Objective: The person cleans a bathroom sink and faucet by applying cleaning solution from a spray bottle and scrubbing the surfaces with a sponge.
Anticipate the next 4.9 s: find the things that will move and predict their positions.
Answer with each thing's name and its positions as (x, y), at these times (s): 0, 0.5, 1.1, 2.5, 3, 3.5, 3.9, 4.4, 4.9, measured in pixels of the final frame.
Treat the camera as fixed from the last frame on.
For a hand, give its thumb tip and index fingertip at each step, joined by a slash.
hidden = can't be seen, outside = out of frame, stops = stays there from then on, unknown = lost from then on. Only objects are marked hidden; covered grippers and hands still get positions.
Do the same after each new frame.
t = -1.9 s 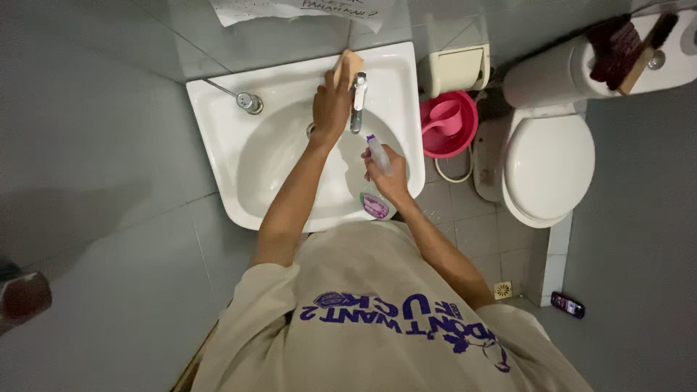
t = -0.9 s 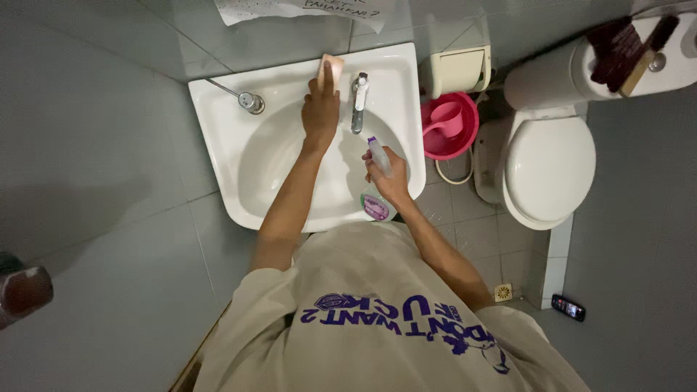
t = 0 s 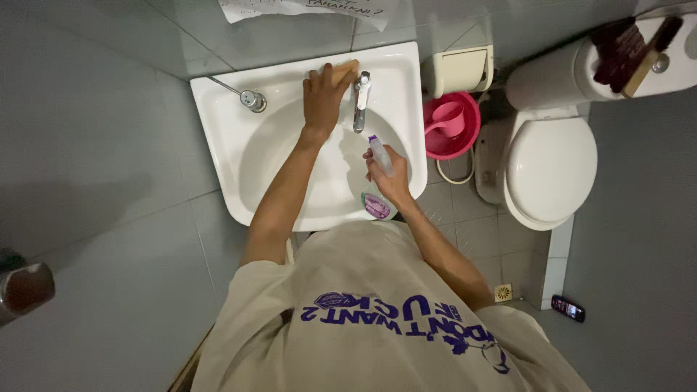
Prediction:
tan wooden scrub brush: (342, 74) (330, 77) (322, 82) (310, 90) (333, 88) (304, 95) (288, 117) (290, 134) (289, 139)
clear spray bottle with purple nozzle: (378, 174) (378, 174) (375, 173) (370, 175) (370, 177) (362, 172) (342, 164) stops
left hand: (332, 91)/(350, 70) (316, 102)/(334, 74) (320, 106)/(324, 76) (325, 105)/(306, 81) (340, 111)/(333, 82) (320, 107)/(304, 95) (301, 130)/(280, 121) (292, 146)/(288, 137) (289, 149)/(289, 142)
right hand: (371, 161)/(369, 154) (370, 162)/(367, 156) (367, 160)/(365, 153) (361, 160)/(359, 154) (361, 162)/(359, 155) (352, 161)/(351, 153) (330, 149)/(331, 146) (327, 145)/(329, 142) (330, 147)/(329, 141)

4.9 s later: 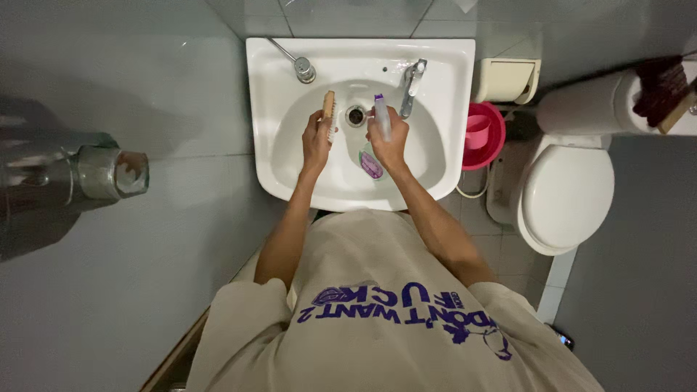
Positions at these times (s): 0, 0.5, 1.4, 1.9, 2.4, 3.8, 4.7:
tan wooden scrub brush: (329, 109) (334, 108) (334, 60) (355, 64) (360, 69) (344, 68) (354, 64)
clear spray bottle with purple nozzle: (378, 135) (377, 138) (384, 149) (384, 151) (385, 154) (386, 148) (386, 148)
left hand: (328, 118)/(327, 112) (336, 117)/(326, 103) (349, 76)/(329, 51) (359, 86)/(357, 58) (362, 95)/(360, 65) (353, 93)/(345, 61) (357, 91)/(354, 62)
right hand: (371, 119)/(370, 114) (371, 123)/(370, 121) (376, 134)/(375, 129) (378, 137)/(375, 132) (377, 138)/(375, 133) (378, 143)/(386, 124) (377, 144)/(388, 125)

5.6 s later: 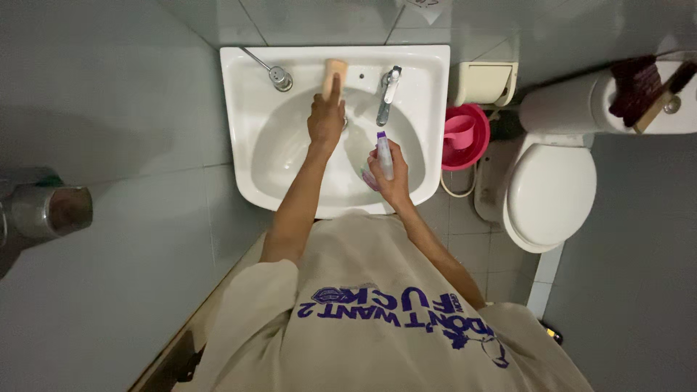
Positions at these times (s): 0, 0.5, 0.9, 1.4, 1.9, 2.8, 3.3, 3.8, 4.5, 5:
tan wooden scrub brush: (334, 78) (351, 82) (329, 81) (322, 79) (313, 81) (320, 80) (317, 84) (322, 85) (314, 107) (318, 116)
clear spray bottle with purple nozzle: (380, 163) (379, 164) (378, 164) (378, 164) (378, 165) (376, 165) (375, 165) (374, 164) (358, 132) (356, 133)
left hand: (342, 104)/(336, 74) (354, 109)/(353, 78) (343, 104)/(328, 76) (337, 101)/(321, 73) (331, 102)/(312, 77) (332, 102)/(320, 74) (333, 105)/(316, 79) (335, 107)/(321, 79) (323, 122)/(310, 112) (319, 129)/(320, 123)
right hand: (372, 160)/(380, 141) (370, 160)/(377, 141) (369, 160)/(378, 141) (369, 160)/(378, 140) (368, 161)/(378, 141) (366, 162)/(374, 143) (366, 161)/(373, 144) (365, 161)/(373, 143) (349, 133)/(352, 106) (348, 132)/(351, 109)

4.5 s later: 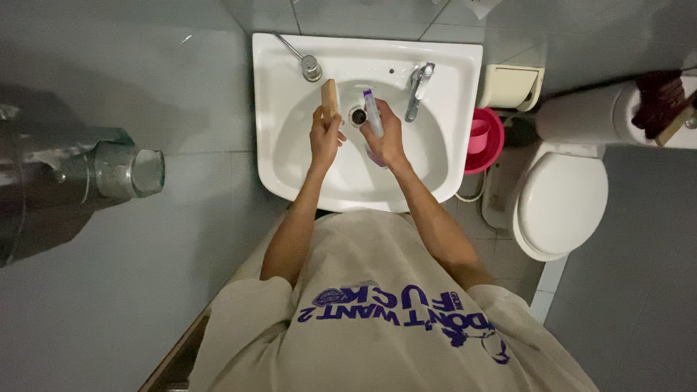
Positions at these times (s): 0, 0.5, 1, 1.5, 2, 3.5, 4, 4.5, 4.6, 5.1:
tan wooden scrub brush: (330, 99) (333, 108) (340, 97) (335, 70) (332, 50) (339, 53) (344, 54) (345, 52) (348, 50) (339, 47)
clear spray bottle with purple nozzle: (374, 126) (371, 127) (379, 132) (383, 147) (390, 153) stops
left hand: (338, 114)/(325, 104) (333, 121)/(335, 115) (348, 110)/(344, 105) (361, 83)/(336, 71) (352, 60)/(323, 38) (355, 73)/(334, 44) (359, 75)/(339, 45) (357, 74)/(341, 43) (360, 70)/(341, 42) (353, 67)/(334, 44)
right hand: (365, 126)/(369, 99) (364, 125)/(368, 102) (373, 130)/(375, 114) (376, 144)/(377, 131) (381, 151)/(382, 137) stops

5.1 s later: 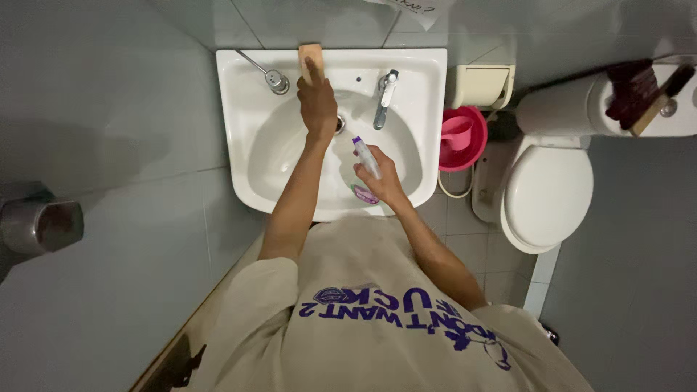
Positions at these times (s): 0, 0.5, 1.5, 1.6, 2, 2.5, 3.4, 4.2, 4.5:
tan wooden scrub brush: (311, 63) (318, 64) (339, 65) (341, 65) (338, 65) (332, 69) (342, 74) (329, 78) (314, 78)
left hand: (328, 81)/(306, 60) (329, 83)/(313, 57) (349, 90)/(337, 59) (348, 91)/(340, 58) (347, 87)/(335, 59) (342, 91)/(328, 63) (331, 100)/(347, 71) (338, 99)/(327, 72) (329, 95)/(308, 72)

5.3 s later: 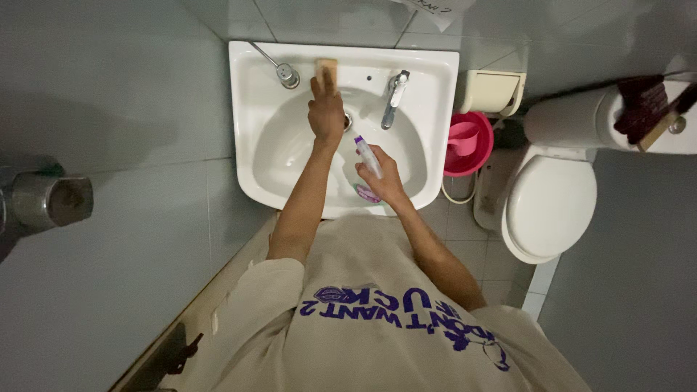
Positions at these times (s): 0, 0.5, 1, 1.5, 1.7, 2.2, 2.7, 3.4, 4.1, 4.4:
tan wooden scrub brush: (326, 76) (320, 74) (323, 79) (342, 84) (318, 82) (318, 83) (312, 118) (296, 131) (316, 91) (313, 85)
clear spray bottle with purple nozzle: (368, 169) (366, 168) (366, 168) (366, 169) (366, 168) (365, 167) (359, 152) (355, 154) (363, 162) (363, 162)
left hand: (337, 93)/(322, 69) (328, 93)/(315, 72) (332, 99)/(320, 74) (346, 107)/(340, 82) (327, 99)/(315, 78) (326, 101)/(315, 78) (319, 130)/(303, 113) (306, 144)/(289, 124) (324, 110)/(311, 88) (325, 99)/(309, 81)
right hand: (357, 166)/(360, 149) (356, 165)/(357, 151) (355, 166)/(358, 150) (355, 167)/(358, 152) (355, 165)/(358, 150) (355, 165)/(357, 149) (352, 150)/(352, 131) (346, 153)/(346, 133) (352, 159)/(351, 148) (352, 160)/(351, 148)

